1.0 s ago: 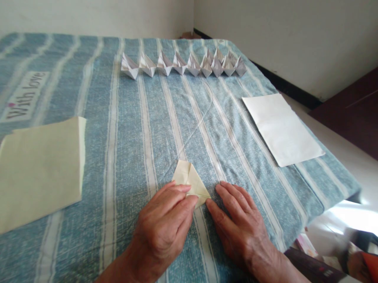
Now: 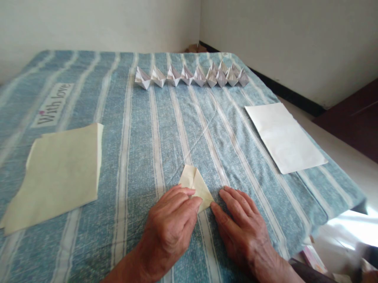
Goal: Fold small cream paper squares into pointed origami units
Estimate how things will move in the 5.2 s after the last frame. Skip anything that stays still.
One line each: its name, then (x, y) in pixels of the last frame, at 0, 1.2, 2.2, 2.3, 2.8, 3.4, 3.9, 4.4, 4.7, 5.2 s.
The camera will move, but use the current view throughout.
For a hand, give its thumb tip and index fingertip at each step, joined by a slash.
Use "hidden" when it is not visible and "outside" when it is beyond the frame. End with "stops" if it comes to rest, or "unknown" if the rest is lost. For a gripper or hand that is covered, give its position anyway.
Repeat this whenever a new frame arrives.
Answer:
folded cream origami paper: (194, 192) (193, 193) (190, 199) (189, 199) (189, 204) (191, 202) (192, 201) (190, 197) (187, 183) (186, 178)
left hand: (196, 204)/(206, 208) (192, 205)/(199, 216) (200, 241)/(214, 224) (200, 241)/(212, 225) (196, 249)/(211, 227) (201, 244)/(213, 231) (202, 243)/(213, 233) (198, 236)/(210, 228) (187, 216)/(197, 209) (173, 198)/(183, 192)
right hand: (226, 218)/(213, 207) (226, 217)/(212, 208) (227, 217)/(212, 209) (227, 218)/(212, 209) (227, 218)/(213, 210) (198, 187)/(195, 192) (200, 183)/(196, 186) (202, 178)/(200, 184) (201, 171)/(202, 173) (200, 173)/(199, 173)

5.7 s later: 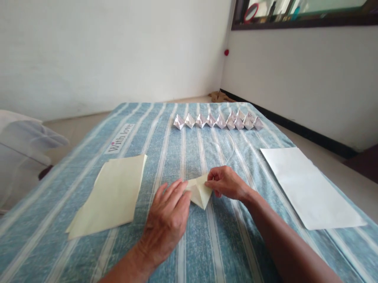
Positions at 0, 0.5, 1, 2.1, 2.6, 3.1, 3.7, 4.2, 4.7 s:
folded cream origami paper: (199, 190) (194, 172) stops
left hand: (186, 200)/(193, 196) (181, 191)/(191, 183) (187, 194)/(194, 186) (189, 194)/(197, 188) stops
right hand: (209, 184)/(209, 187) (204, 171)/(206, 174) (207, 172)/(208, 175) (200, 173)/(200, 172) (200, 174)/(199, 172) (200, 173)/(199, 172) (201, 172)/(197, 170) (200, 170)/(201, 174) (202, 170)/(201, 171)

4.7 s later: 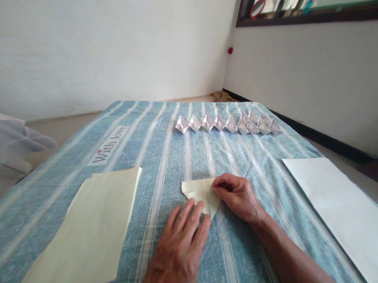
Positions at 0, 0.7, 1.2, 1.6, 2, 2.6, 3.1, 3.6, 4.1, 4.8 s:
right hand: (215, 188)/(213, 191) (212, 191)/(210, 195) (207, 195)/(207, 199) (207, 196)/(210, 199) stops

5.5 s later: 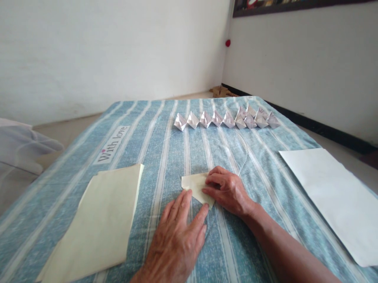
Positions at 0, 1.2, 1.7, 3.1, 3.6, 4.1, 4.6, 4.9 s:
folded cream origami paper: (200, 188) (200, 188) (200, 187) (201, 187) (202, 186) (205, 182) (212, 196) (209, 212)
left hand: (197, 220)/(205, 206) (201, 226)/(201, 202) (203, 226)/(203, 202) (202, 224)/(206, 204) (199, 224)/(210, 208) (201, 225)/(204, 209) (198, 215)/(198, 202) (195, 211)/(197, 202)
right hand: (205, 189)/(208, 192) (205, 189)/(207, 192) (205, 188)/(209, 192) (206, 185)/(207, 190) (217, 173)/(214, 169) (217, 176)/(216, 178) (230, 204)/(224, 202) (215, 234)/(209, 228)

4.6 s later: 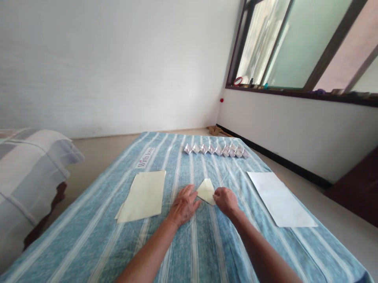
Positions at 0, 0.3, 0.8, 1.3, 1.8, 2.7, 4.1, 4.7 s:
folded cream origami paper: (207, 192) (205, 199) (205, 200) (202, 206) (202, 208) (203, 203) stops
left hand: (198, 201)/(199, 194) (197, 198)/(198, 194) (194, 199)/(199, 195) (197, 202)/(202, 200) (197, 202)/(202, 203) (200, 203)/(203, 203) (202, 213)/(204, 204) (205, 213)/(205, 205)
right hand: (217, 196)/(214, 196) (208, 209)/(204, 208) (218, 199)/(211, 190) (219, 204)/(210, 201) (216, 213)/(211, 207) (213, 208)/(212, 209) (213, 206)/(212, 208) (214, 204)/(214, 207)

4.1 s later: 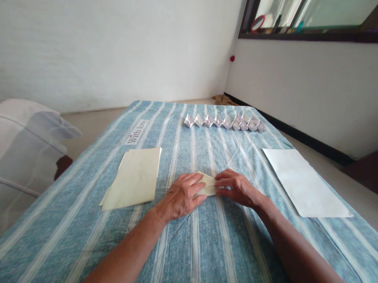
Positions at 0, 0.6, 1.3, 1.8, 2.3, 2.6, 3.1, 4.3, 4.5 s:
left hand: (204, 198)/(206, 188) (207, 198)/(207, 189) (205, 190)/(206, 189) (202, 189)/(205, 191) (198, 185)/(204, 187) (197, 184)/(205, 184) (195, 183)/(206, 179) (187, 188)/(203, 189) (196, 186)/(202, 190)
right hand: (217, 190)/(216, 193) (218, 188)/(217, 192) (210, 190)/(210, 191) (208, 186)/(210, 190) (209, 183)/(210, 186) stops

